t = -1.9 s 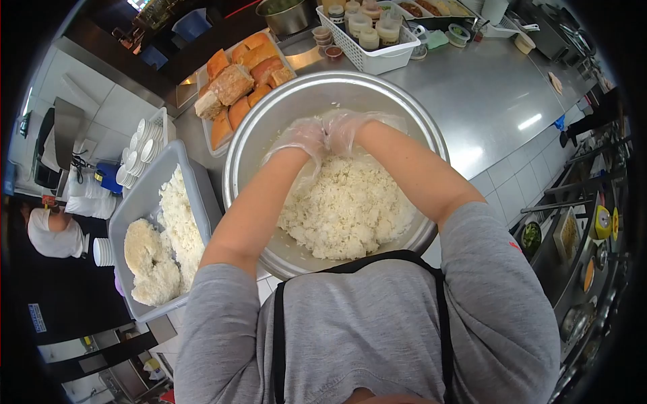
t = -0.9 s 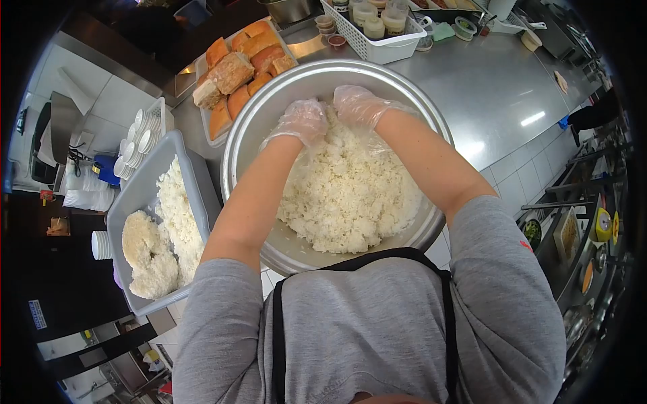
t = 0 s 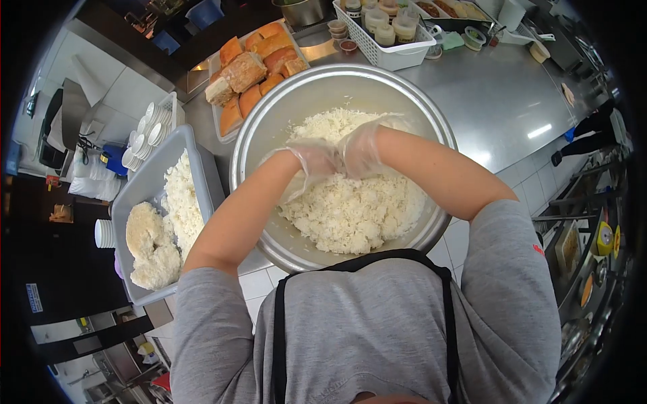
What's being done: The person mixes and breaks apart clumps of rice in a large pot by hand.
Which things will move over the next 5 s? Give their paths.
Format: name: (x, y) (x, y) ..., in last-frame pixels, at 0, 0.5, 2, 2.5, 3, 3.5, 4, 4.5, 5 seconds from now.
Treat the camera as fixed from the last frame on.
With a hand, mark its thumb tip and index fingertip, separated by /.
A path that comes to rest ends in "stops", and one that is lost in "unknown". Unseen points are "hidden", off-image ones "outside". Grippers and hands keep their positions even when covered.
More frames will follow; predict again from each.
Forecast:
batch of cooked white rice: (349, 188) (345, 174) (354, 178) (348, 176) (355, 177) (358, 187) stops
left hand: (329, 167)/(336, 160) (350, 227)/(360, 194) (345, 225)/(357, 189) (343, 224)/(353, 193) (342, 224)/(356, 190) (336, 208)/(353, 187) (323, 159)/(316, 129) (317, 137)/(314, 124) (335, 175)/(331, 160)
right hand: (356, 172)/(355, 165) (314, 122)/(318, 120) (316, 143)/(324, 139) (318, 125)/(321, 117) (324, 145)/(329, 138) (374, 165)/(356, 149) (344, 129)/(345, 91) (348, 110)/(352, 100) (351, 114)/(350, 92)

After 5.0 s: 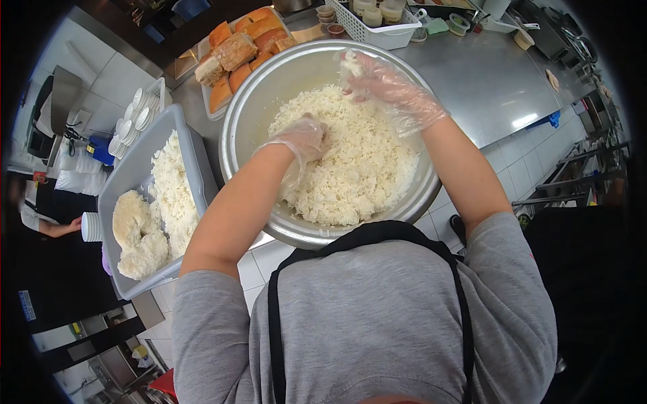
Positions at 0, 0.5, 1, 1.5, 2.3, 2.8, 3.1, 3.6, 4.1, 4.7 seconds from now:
batch of cooked white rice: (346, 158) (348, 161) (351, 160) (349, 163) (357, 162) (347, 165) (345, 165) (346, 163) (343, 162) (333, 162)
left hand: (324, 148)/(319, 134) (326, 130)/(315, 121) (373, 114)/(379, 97) (397, 116)/(410, 99) (397, 142)/(419, 104) (373, 150)/(382, 104) (368, 142)/(371, 111) (358, 145)/(349, 109) (327, 127)/(327, 113) (301, 80)/(273, 78)
right hand: (340, 82)/(338, 64) (350, 97)/(343, 76) (366, 61)/(360, 54) (375, 53)/(367, 46) (370, 58)/(370, 55) (383, 107)/(379, 100) (387, 115)/(381, 109) (383, 110)/(378, 105) (370, 108)/(368, 98) (324, 138)/(309, 127)

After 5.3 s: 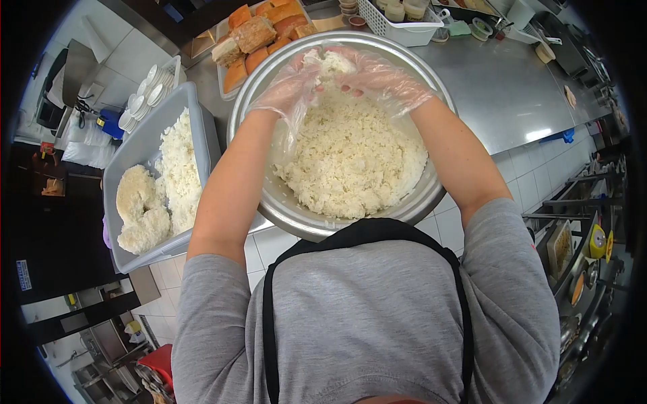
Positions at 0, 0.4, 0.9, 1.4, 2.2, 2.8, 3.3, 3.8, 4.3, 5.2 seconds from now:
batch of cooked white rice: (349, 151) (350, 150) (352, 152) (351, 151) (360, 157) (350, 162) (355, 157) (352, 161) (359, 156) (354, 154)
left hand: (320, 69)/(315, 59) (322, 65)/(307, 57) (320, 100)/(322, 82) (321, 88)/(310, 79) (400, 142)/(421, 133) (392, 132)/(407, 120) (395, 133)/(405, 123) (399, 128)/(405, 112) (381, 120)/(386, 105) (345, 64)/(329, 68)
right hand: (329, 78)/(327, 53) (326, 68)/(331, 54) (346, 78)/(338, 54) (341, 92)/(342, 63) (354, 55)/(357, 47) (351, 57)/(351, 47) (361, 55)/(364, 45) (354, 62)/(356, 52) (366, 54)/(370, 47) (334, 87)/(324, 60)

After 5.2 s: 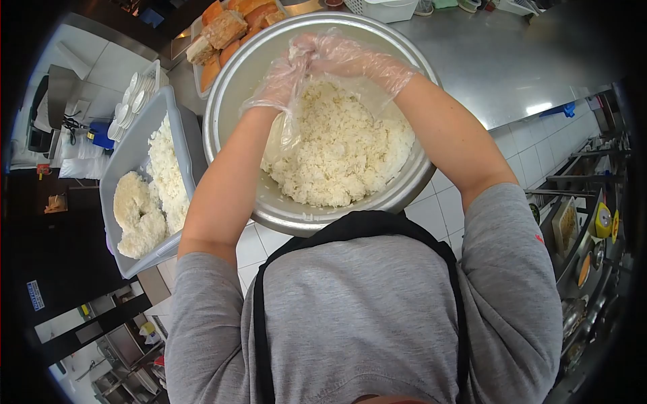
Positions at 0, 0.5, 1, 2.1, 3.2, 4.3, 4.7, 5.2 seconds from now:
left hand: (312, 47)/(301, 53) (308, 47)/(287, 39) (385, 129)/(401, 104) (332, 61)/(320, 63) (307, 46)/(312, 39) (323, 70)/(302, 46) (303, 74)/(302, 53) (309, 116)/(300, 87)
right hand: (304, 72)/(292, 45) (314, 68)/(306, 46) (328, 61)/(320, 48) (316, 42)/(314, 36) (299, 68)/(289, 48) (317, 60)/(315, 36) (315, 43)/(315, 35) (340, 87)/(328, 65)

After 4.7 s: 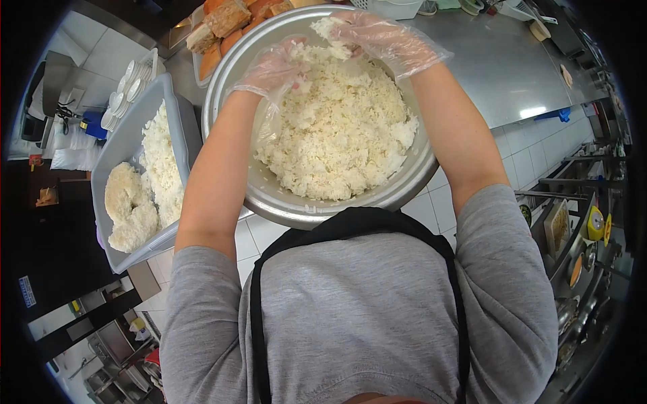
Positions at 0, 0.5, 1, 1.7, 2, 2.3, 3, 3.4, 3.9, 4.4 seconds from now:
left hand: (307, 65)/(307, 44) (312, 108)/(304, 78) (313, 93)/(315, 69) (296, 72)/(302, 52) (310, 54)/(287, 55) (312, 117)/(323, 76) (354, 139)/(390, 136) (354, 131)/(381, 104) (320, 86)/(317, 59) (362, 113)/(385, 96)
right hand: (324, 34)/(323, 26) (345, 80)/(332, 58) (359, 92)/(332, 60) (334, 64)/(323, 44) (318, 46)/(322, 36) (332, 52)/(325, 39) (322, 58)/(316, 44) (327, 62)/(324, 47) (330, 53)/(330, 40) (326, 44)/(333, 38)

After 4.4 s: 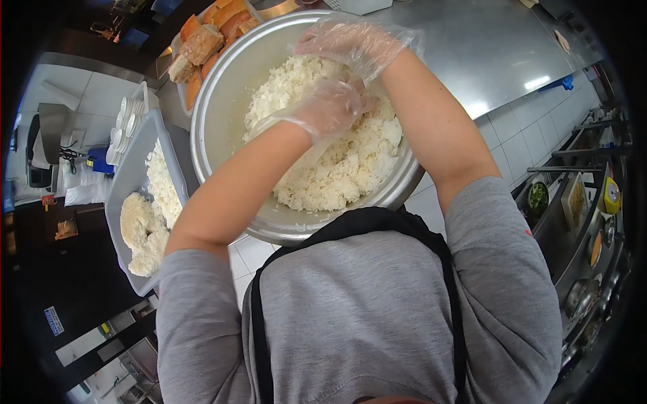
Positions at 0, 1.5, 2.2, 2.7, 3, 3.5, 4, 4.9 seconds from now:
left hand: (346, 118)/(367, 97) (358, 107)/(353, 74) (346, 76)/(351, 58) (356, 93)/(354, 82) (352, 81)/(354, 64) (330, 86)/(342, 66) (376, 115)/(381, 94) (386, 113)/(383, 96)
right hand: (294, 56)/(304, 47) (299, 41)/(313, 42) (302, 48)/(309, 41) (299, 58)/(307, 46) (305, 55)/(312, 45) (297, 42)/(296, 45) (300, 51)/(300, 43) (296, 50)/(298, 40)

